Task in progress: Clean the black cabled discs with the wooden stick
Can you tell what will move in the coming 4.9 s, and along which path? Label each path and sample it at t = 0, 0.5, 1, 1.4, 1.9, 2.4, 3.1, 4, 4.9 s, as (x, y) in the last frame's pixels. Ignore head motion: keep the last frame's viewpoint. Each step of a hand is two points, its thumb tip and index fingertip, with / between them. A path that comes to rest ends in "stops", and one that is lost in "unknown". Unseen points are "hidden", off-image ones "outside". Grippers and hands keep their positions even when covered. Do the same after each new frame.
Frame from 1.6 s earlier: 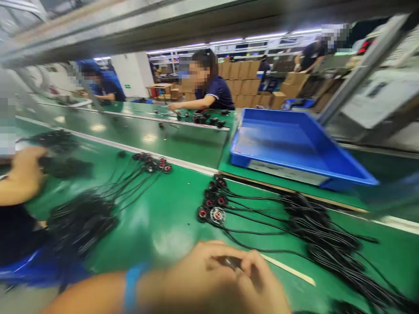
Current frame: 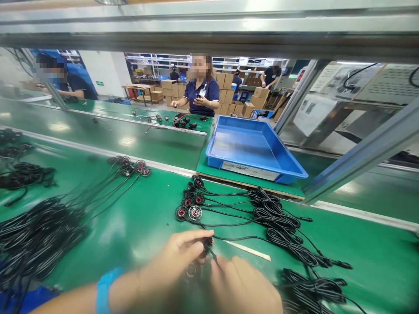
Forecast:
black cabled disc with red center: (206, 245) (201, 248) (200, 248) (200, 249) (201, 249) (202, 251) (201, 252) (200, 250) (194, 256)
left hand: (205, 246)/(212, 234) (202, 250)/(213, 242) (201, 252)/(212, 247) (200, 251)/(210, 249) (203, 248)/(209, 254) (204, 258)/(212, 250) (198, 263)/(211, 250) (195, 269)/(207, 249) (201, 260)/(203, 257)
right hand: (217, 263)/(218, 267) (208, 268)/(208, 271) (204, 268)/(205, 271) (203, 269)/(204, 270) (206, 270)/(206, 271) (209, 270)/(210, 279) (208, 268)/(208, 273) (206, 268)/(207, 269) (205, 273)/(206, 284)

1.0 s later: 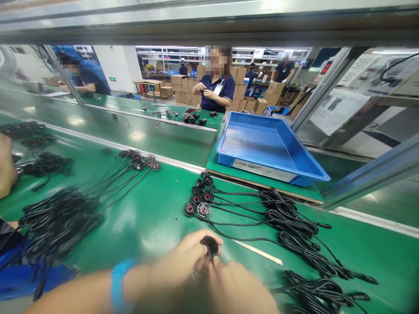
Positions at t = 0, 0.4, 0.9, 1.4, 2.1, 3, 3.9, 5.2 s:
black cabled disc with red center: (209, 246) (209, 247) (210, 247) (211, 249) (210, 249) (209, 248) (204, 254) hidden
left hand: (210, 250)/(222, 246) (209, 248)/(219, 247) (212, 246)/(219, 252) (213, 256)/(221, 248) (207, 260)/(220, 248) (204, 266)/(217, 248) (212, 259)/(213, 256) (221, 302)/(212, 289)
right hand: (213, 266)/(213, 268) (212, 267)/(212, 267) (215, 268)/(215, 269) (217, 268)/(218, 277) (217, 266)/(217, 271) (214, 265)/(216, 267) (214, 271)/(215, 282) (215, 279)/(216, 285)

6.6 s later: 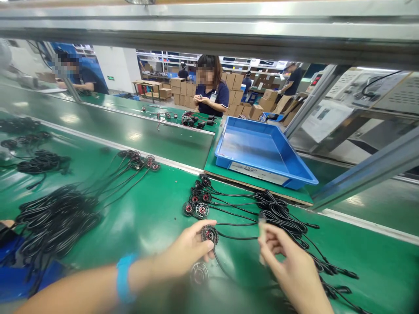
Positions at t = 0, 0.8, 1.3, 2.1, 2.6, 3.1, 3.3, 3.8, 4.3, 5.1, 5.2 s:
black cabled disc with red center: (209, 235) (209, 251) (208, 249) (211, 249) (209, 247) stops
flat wooden stick: (263, 240) (223, 244) (228, 244) (230, 247) (235, 247) (241, 247) (243, 247) (232, 251) (230, 243) (225, 244) (225, 244)
left hand: (214, 242)/(215, 223) (213, 263)/(219, 251) stops
right hand: (260, 244)/(258, 239) (220, 246)/(212, 248) (225, 249)/(218, 251) (223, 249)/(216, 247) unknown

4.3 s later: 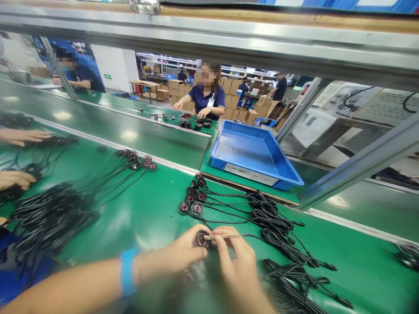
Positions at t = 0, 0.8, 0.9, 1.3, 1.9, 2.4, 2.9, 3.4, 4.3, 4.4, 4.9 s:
black cabled disc with red center: (202, 240) (201, 240) (202, 241) (199, 242) (184, 260) stops
black cabled disc with red center: (197, 209) (197, 209) (197, 209) (197, 209) (197, 208) (194, 207) (203, 222) (203, 220) (202, 228) (202, 229) (202, 235)
flat wooden stick: (223, 236) (218, 237) (218, 237) (223, 235) (208, 251) stops
left hand: (206, 256)/(210, 239) (205, 258)/(210, 241) (206, 258)/(211, 240) (203, 254)/(208, 244) (195, 213)/(204, 202) (197, 215)/(201, 200) (204, 234)/(205, 214) (200, 219)/(206, 207) (201, 218)/(210, 218) (202, 219)/(210, 219) (202, 222)/(210, 226)
right hand: (218, 238)/(212, 236) (215, 241)/(208, 239) (220, 239)/(214, 237) (228, 242)/(223, 242) (280, 248)/(276, 238) (292, 241)/(286, 236) (275, 273)/(269, 258) (220, 242)/(217, 232) (214, 248)/(215, 240) (219, 246)/(215, 242) (217, 252)/(213, 254)

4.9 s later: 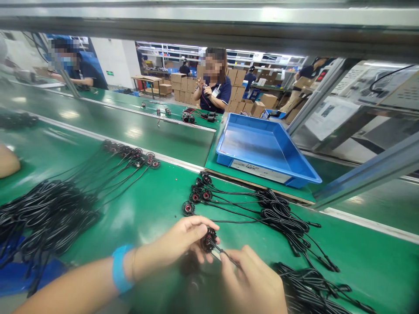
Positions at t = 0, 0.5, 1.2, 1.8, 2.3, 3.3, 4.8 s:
black cabled disc with red center: (208, 239) (207, 240) (207, 241) (210, 241) (209, 243) (206, 250) (208, 242)
left hand: (209, 226)/(217, 229) (217, 242)/(218, 238) (211, 225)/(217, 235) (209, 246)/(222, 235) (208, 246)/(221, 235) unknown
right hand: (225, 259)/(221, 260) (216, 263)/(220, 271) (214, 267)/(213, 266) (217, 262)/(221, 268) (217, 262)/(217, 270) (210, 271)/(203, 256) (218, 264)/(219, 270)

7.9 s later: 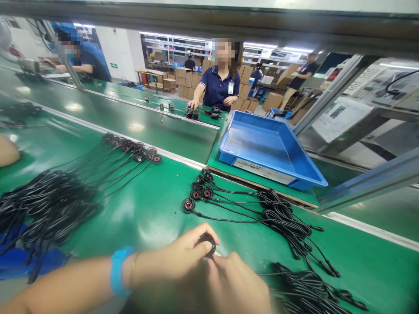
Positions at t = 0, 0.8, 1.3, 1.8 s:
left hand: (214, 245)/(218, 246) (210, 237)/(219, 239) (208, 242)/(218, 242) (210, 247)/(219, 249)
right hand: (212, 264)/(212, 264) (214, 262)/(212, 257) (219, 261)/(215, 260) (223, 257)/(219, 261)

